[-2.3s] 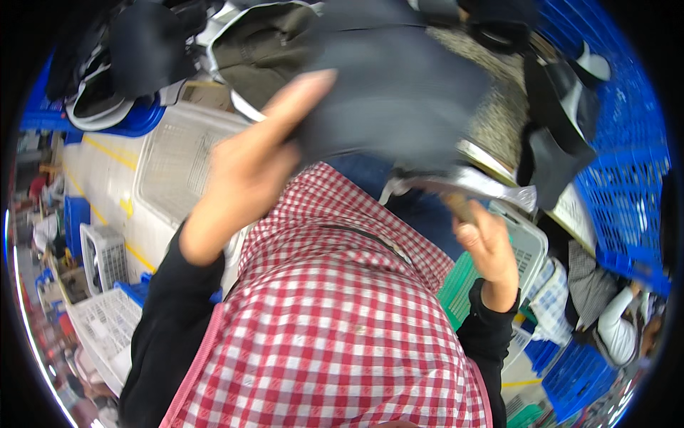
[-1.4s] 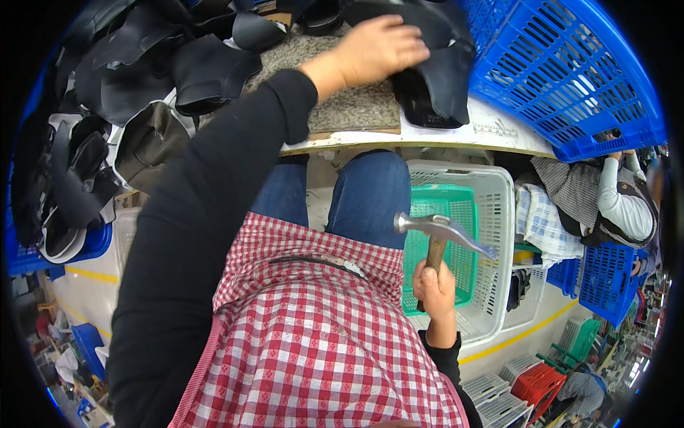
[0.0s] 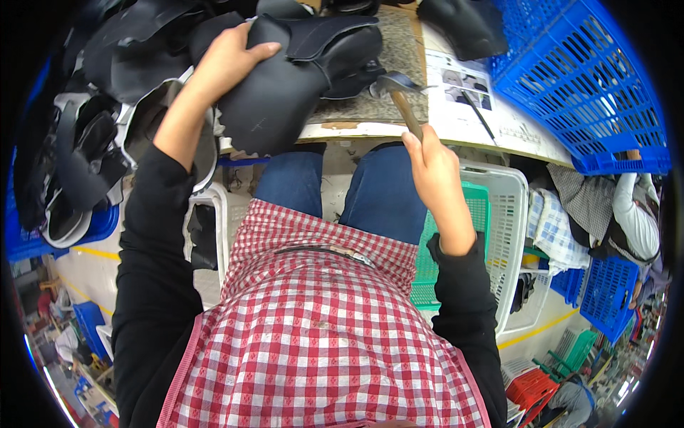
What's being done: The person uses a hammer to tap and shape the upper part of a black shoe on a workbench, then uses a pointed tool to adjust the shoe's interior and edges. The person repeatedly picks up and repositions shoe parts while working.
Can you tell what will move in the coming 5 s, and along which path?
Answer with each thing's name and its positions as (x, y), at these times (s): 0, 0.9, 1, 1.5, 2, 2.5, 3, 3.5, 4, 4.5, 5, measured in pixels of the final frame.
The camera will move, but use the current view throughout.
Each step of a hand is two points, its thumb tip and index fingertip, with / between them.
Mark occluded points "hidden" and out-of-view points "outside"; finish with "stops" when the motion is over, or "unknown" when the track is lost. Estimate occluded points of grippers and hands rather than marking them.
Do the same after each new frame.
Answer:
wooden-handled hammer: (404, 107) (392, 103) (395, 97) (411, 76) (403, 61) (370, 102) (413, 100) (414, 81) (394, 99) (411, 93) (377, 98)
black shoe upper: (294, 75) (321, 58) (311, 71) (299, 78) (292, 75) (305, 74) (343, 80) (363, 48) (348, 49) (352, 45) (98, 165)
left hand: (281, 37)/(257, 21) (331, 64)/(357, 32) (309, 67)/(316, 33) (311, 62)/(309, 27) (312, 59)/(305, 24) (321, 55)/(313, 26) (419, 71)/(442, 17) (365, 33)/(375, 26) (365, 32)/(376, 27) (363, 38)/(381, 27) (59, 256)/(49, 231)
right hand: (405, 137)/(420, 141) (386, 123)/(404, 129) (392, 118)/(409, 123) (394, 95)/(413, 103) (375, 87)/(396, 97) (369, 123)/(387, 119) (409, 124)/(423, 131) (411, 101)/(423, 106) (380, 110)/(398, 112) (401, 101)/(417, 113) (388, 122)/(405, 115)

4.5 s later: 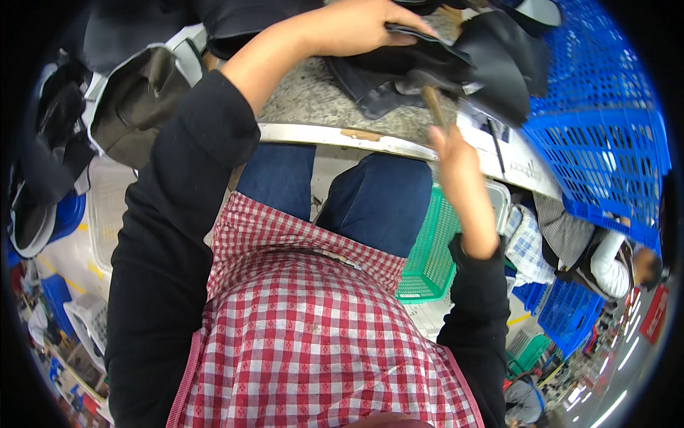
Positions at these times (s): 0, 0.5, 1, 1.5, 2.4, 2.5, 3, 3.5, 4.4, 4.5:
wooden-handled hammer: (434, 105) (396, 102) (371, 82) (392, 88) (463, 118) (462, 111) (478, 103) (478, 103) (517, 114) (492, 125)
thin black pointed tool: (497, 148) (497, 148) (488, 128) (411, 129) (475, 146) (472, 148) (487, 112) (499, 80) hidden hidden
black shoe upper: (427, 66) (57, 172) hidden hidden hidden hidden hidden hidden hidden hidden
black shoe upper: (526, 48) (526, 48) (526, 48) (526, 48) (522, 45) (530, 36) outside (367, 45) (405, 40) (411, 39)
right hand: (434, 123)/(443, 136) (413, 141)/(431, 136) (481, 133)/(495, 130) (399, 140)/(409, 129) (452, 161)/(461, 163) (449, 161)/(459, 162) (482, 133)/(478, 138) (496, 88)/(498, 97) (509, 142)/(502, 144) (484, 156)/(478, 159)

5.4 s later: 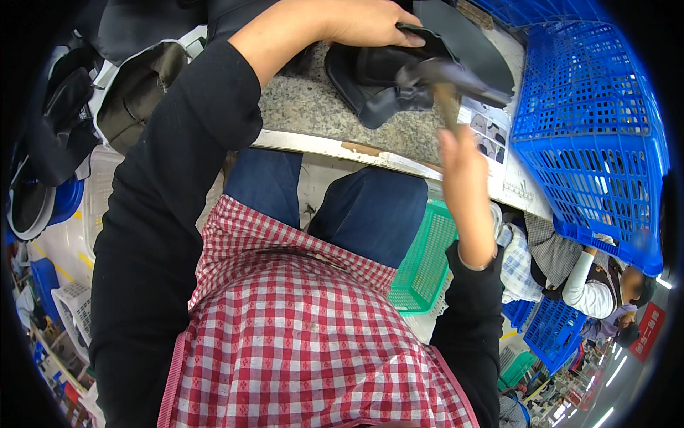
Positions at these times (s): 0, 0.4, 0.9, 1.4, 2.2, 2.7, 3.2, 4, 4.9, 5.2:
wooden-handled hammer: (447, 104) (437, 106) (429, 111) (477, 103) (407, 149) (434, 138) (430, 143) (455, 142) (386, 251) (370, 214)
black shoe upper: (411, 66) (418, 67) (414, 63) (407, 67) (415, 64) (439, 101) (431, 95) (394, 97) (166, 242) (166, 270)
left hand: (418, 47)/(415, 36) (406, 50)/(416, 35) (402, 52)/(410, 38) (398, 58)/(408, 41) (336, 28)/outside (455, 115)/(488, 72) (397, 102)/(444, 80) (379, 95)/(402, 54) (141, 275)/(114, 238) (165, 229)/(155, 191)
right hand: (435, 131)/(451, 135) (440, 133)/(454, 137) (426, 135)/(441, 138) (454, 132)/(461, 138) (414, 185)/(411, 190) (434, 163)/(446, 168) (426, 168)/(439, 171) (453, 168)/(464, 174) (370, 274)/(379, 253) (369, 242)/(383, 239)

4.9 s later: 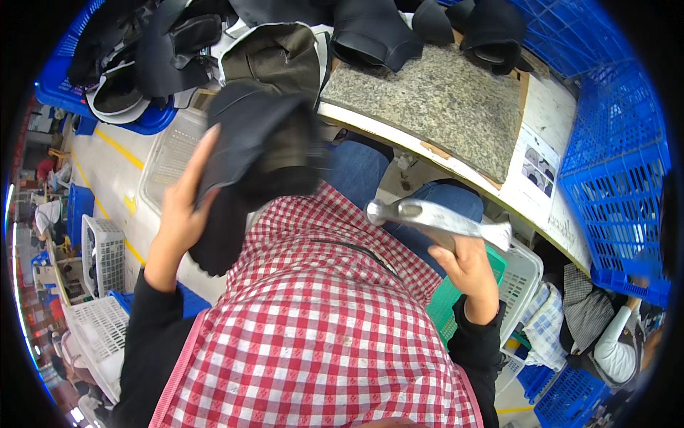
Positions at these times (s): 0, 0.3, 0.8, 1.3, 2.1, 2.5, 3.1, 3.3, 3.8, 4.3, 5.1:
wooden-handled hammer: (444, 233) (435, 205) (450, 217) (495, 172) (517, 160) (502, 157) (503, 158) (520, 158) (478, 166) (548, 144) (493, 156)
black shoe upper: (256, 160) (232, 202) hidden hidden hidden hidden hidden hidden hidden hidden hidden
black shoe upper: (492, 34) (492, 34) (499, 40) (491, 102) (495, 116) (499, 114) (497, 115) (493, 111) (503, 102) (513, 75) (494, 116)
left hand: (211, 187)/(213, 135) (248, 167)/(254, 131) (498, 26)/(511, 29) (410, 93)/(435, 63) (503, 108)/(516, 112) (511, 102)/(520, 108) (507, 100)/(514, 100) (507, 101)/(514, 102) (460, 89)/(461, 59) (559, 58)/(560, 49) (459, 113)/(488, 94)
right hand: (426, 248)/(437, 235) (429, 226)/(440, 231) (441, 232)/(448, 244) (485, 194)/(494, 200) (505, 182)/(514, 193) (495, 177)/(506, 184) (497, 178)/(505, 188) (496, 176)/(505, 187) (471, 185)/(482, 193) (528, 180)/(532, 188) (487, 174)/(497, 183)

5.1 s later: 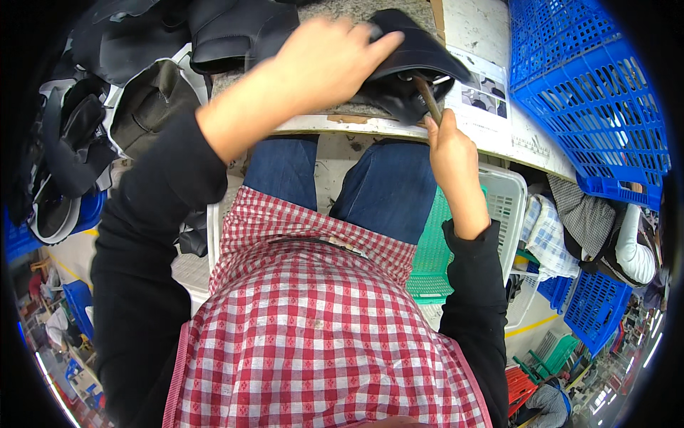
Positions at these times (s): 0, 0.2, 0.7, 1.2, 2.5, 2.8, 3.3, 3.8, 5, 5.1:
wooden-handled hammer: (427, 98) (430, 92) (464, 92) (438, 97) (440, 122) (390, 223) (362, 222) (427, 114) (414, 79) (440, 69)
black shoe upper: (401, 64) (380, 65) (371, 70) (372, 69) (382, 57) (243, 188) hidden hidden hidden hidden
black shoe upper: (237, 34) (237, 34) (237, 34) (237, 34) (237, 34) (237, 34) (237, 34) (391, 36) (415, 41) (409, 42)
left hand: (366, 69)/(393, 34) (351, 112)/(352, 56) (359, 75)/(358, 53) (367, 77)/(363, 45) (348, 86)/(356, 53) (196, 237)/(194, 191) (268, 51)/(295, 16) (333, 15)/(396, 23) (391, 11)/(389, 12) (388, 13)/(385, 13)
right hand: (428, 122)/(442, 126) (431, 111)/(448, 118) (449, 125)/(463, 134) (437, 127)/(454, 134) (437, 147)/(448, 157) (388, 252)/(399, 233) (372, 249)/(389, 238) (427, 147)/(439, 148) (418, 106)/(438, 108) (424, 105)/(440, 108)

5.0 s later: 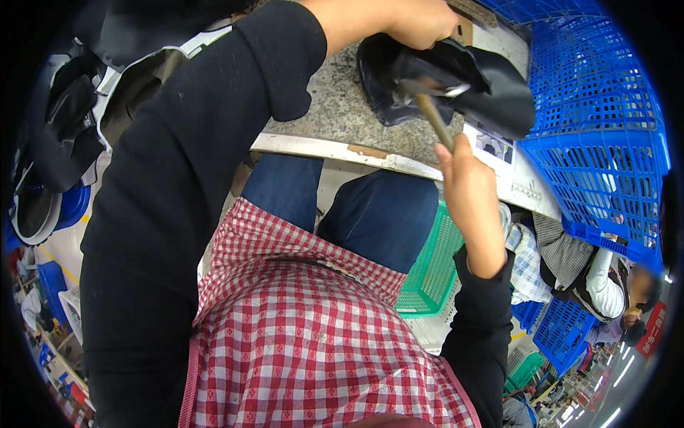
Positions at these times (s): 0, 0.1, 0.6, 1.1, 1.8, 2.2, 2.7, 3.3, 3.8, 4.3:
wooden-handled hammer: (433, 118) (460, 113) (449, 117) (460, 136) (502, 156) (429, 151) (427, 148) (461, 125) (425, 120) (383, 198)
black shoe upper: (444, 80) (437, 80) (446, 83) (444, 86) (409, 83) (385, 82) (414, 96) (381, 88) (381, 78) (340, 106)
left hand: (423, 40)/(420, 40) (419, 42)/(415, 40) (419, 44)/(427, 46) (424, 51)/(441, 55) (353, 103)/(378, 105) (369, 89)/(406, 47) (378, 126)/(406, 91) (377, 72)/(368, 69) (368, 58)/(355, 66) (320, 115)/(319, 81)
right hand: (432, 146)/(450, 150) (438, 147)/(452, 150) (450, 143)/(464, 145) (455, 162)/(465, 169) (482, 197)/(490, 198) (423, 177)/(436, 178) (422, 170)/(436, 174) (454, 153)/(467, 161) (426, 142)/(445, 149) (386, 221)/(393, 222)

